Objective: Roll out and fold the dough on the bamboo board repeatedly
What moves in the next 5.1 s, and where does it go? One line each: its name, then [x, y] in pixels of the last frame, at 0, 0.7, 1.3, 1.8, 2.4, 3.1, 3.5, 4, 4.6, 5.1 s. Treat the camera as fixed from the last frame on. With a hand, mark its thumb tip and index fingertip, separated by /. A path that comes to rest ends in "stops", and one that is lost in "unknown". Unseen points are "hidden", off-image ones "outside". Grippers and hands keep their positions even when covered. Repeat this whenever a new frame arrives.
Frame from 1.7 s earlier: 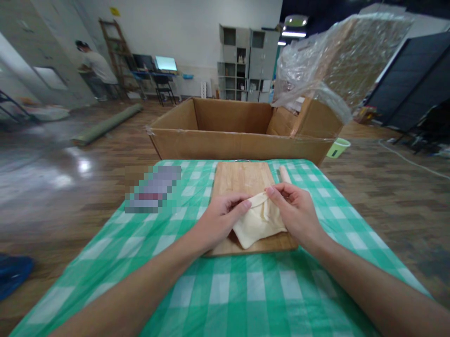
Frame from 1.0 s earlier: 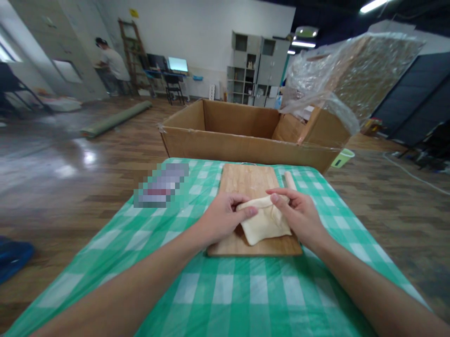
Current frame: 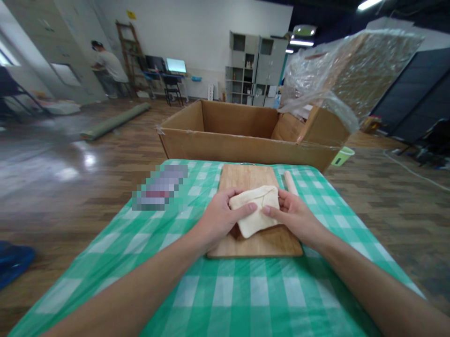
pale folded dough: [255, 210] [254, 212] [253, 211] [251, 210] [254, 217] [260, 228] [254, 221] [253, 220] [258, 231] [258, 213]
left hand: [259, 204]/[253, 197] [261, 208]/[250, 203] [258, 208]/[256, 203] [257, 208]/[257, 203] [263, 210]/[262, 209] [262, 206]/[260, 204] [251, 196]/[245, 193] [248, 190]/[251, 196] [265, 213]/[266, 221] [260, 214]/[256, 211]
right hand: [261, 209]/[259, 195] [267, 206]/[270, 207] [270, 204]/[266, 206] [263, 211]/[257, 213] [261, 210]/[261, 198] [258, 214]/[259, 206] [263, 202]/[262, 219] [268, 197]/[263, 212] [268, 204]/[261, 194] [270, 212]/[259, 200]

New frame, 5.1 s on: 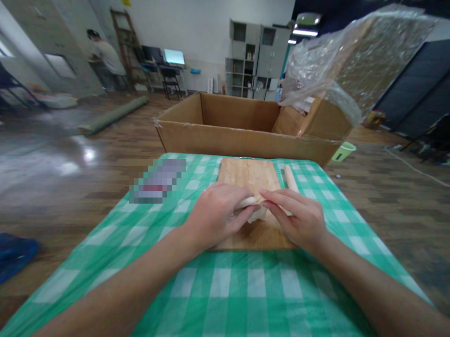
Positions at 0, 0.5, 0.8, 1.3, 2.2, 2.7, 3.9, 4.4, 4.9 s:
pale folded dough: [256, 207] [258, 208] [258, 208] [258, 208] [260, 211] [261, 208] [261, 219] [262, 224] [265, 205]
left hand: [258, 208]/[255, 205] [258, 210]/[255, 207] [258, 210]/[255, 208] [255, 209]/[256, 206] [256, 203]/[261, 194] [259, 205]/[259, 192] [256, 196]/[260, 197] [260, 205]/[266, 202] [260, 200]/[262, 206]
right hand: [268, 206]/[257, 194] [267, 205]/[260, 195] [268, 204]/[261, 200] [267, 201]/[264, 191] [272, 198]/[267, 195] [269, 201]/[266, 192] [264, 208]/[256, 194] [264, 209]/[257, 200] [270, 198]/[271, 179]

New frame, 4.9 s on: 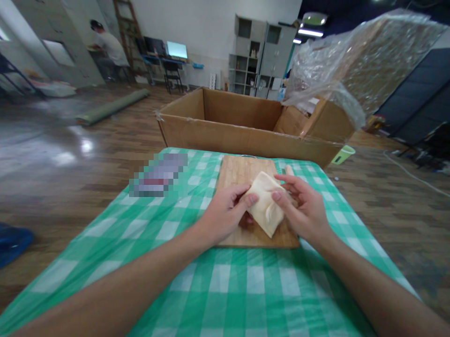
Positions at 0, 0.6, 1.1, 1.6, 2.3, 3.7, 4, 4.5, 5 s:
pale folded dough: [266, 203] [260, 228] [252, 229] [264, 214] [265, 213] [260, 227] [262, 220] [264, 223] [262, 224]
left hand: [262, 197]/[264, 203] [261, 199]/[256, 217] [244, 179]/[249, 196] [256, 192]/[259, 210] [267, 198]/[261, 202] [253, 190]/[257, 204] [276, 218]/[267, 195] [276, 219]/[269, 205] [270, 210]/[268, 204]
right hand: [272, 196]/[273, 178] [263, 206]/[264, 211] [263, 206]/[264, 217] [268, 202]/[265, 209] [279, 188]/[274, 206] [263, 202]/[267, 215] [269, 201]/[259, 189] [271, 206]/[260, 191] [268, 209]/[252, 195]

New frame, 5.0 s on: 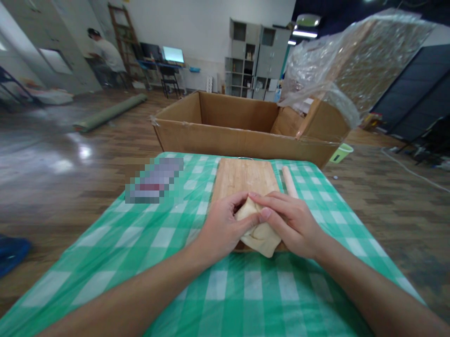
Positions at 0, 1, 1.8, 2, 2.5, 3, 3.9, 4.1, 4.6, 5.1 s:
pale folded dough: [258, 227] [264, 236] [262, 228] [258, 216] [262, 197] [250, 197] [246, 202] [247, 203] [239, 202] [239, 191]
left hand: [266, 213]/[264, 207] [261, 205]/[261, 211] [264, 215]/[260, 200] [256, 203]/[254, 193] [257, 203]/[253, 191] [228, 197]/[239, 191] [252, 204]/[248, 188] [246, 200]/[248, 190] [222, 193]/[228, 190] [231, 188]/[235, 180]
right hand: [264, 212]/[247, 199] [259, 212]/[261, 216] [251, 221]/[251, 213] [257, 220]/[255, 199] [265, 198]/[269, 189] [262, 207]/[257, 202] [249, 215]/[246, 188] [249, 215]/[247, 189] [251, 213]/[250, 190] [243, 193]/[240, 175]

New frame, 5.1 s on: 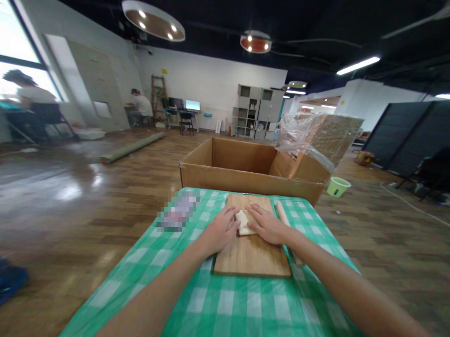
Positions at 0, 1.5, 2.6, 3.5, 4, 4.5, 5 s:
left hand: [239, 220]/[242, 213] [261, 223]/[250, 208] [243, 206]/[245, 202] [252, 220]/[255, 211] [240, 205]/[245, 212] [235, 201]/[242, 207] [256, 214]/[255, 212]
right hand: [248, 225]/[246, 209] [250, 223]/[245, 210] [240, 218]/[236, 207] [248, 208]/[242, 206] [240, 237]/[240, 217] unknown

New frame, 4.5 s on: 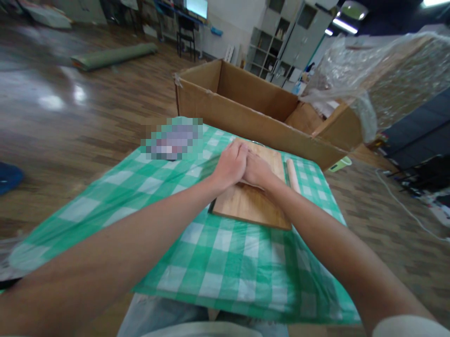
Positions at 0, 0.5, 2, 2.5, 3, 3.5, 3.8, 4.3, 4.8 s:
pale folded dough: hidden hidden [248, 175] [251, 175] [253, 175] [256, 174] [257, 178] [258, 178] [253, 178]
left hand: [245, 144]/[251, 154] [268, 165]/[264, 163] [238, 138]/[244, 146] [238, 138]/[243, 146] [267, 170]/[260, 160] [267, 172]/[256, 162] [262, 174]/[257, 168] [266, 183]/[267, 167] [253, 156]/[255, 157]

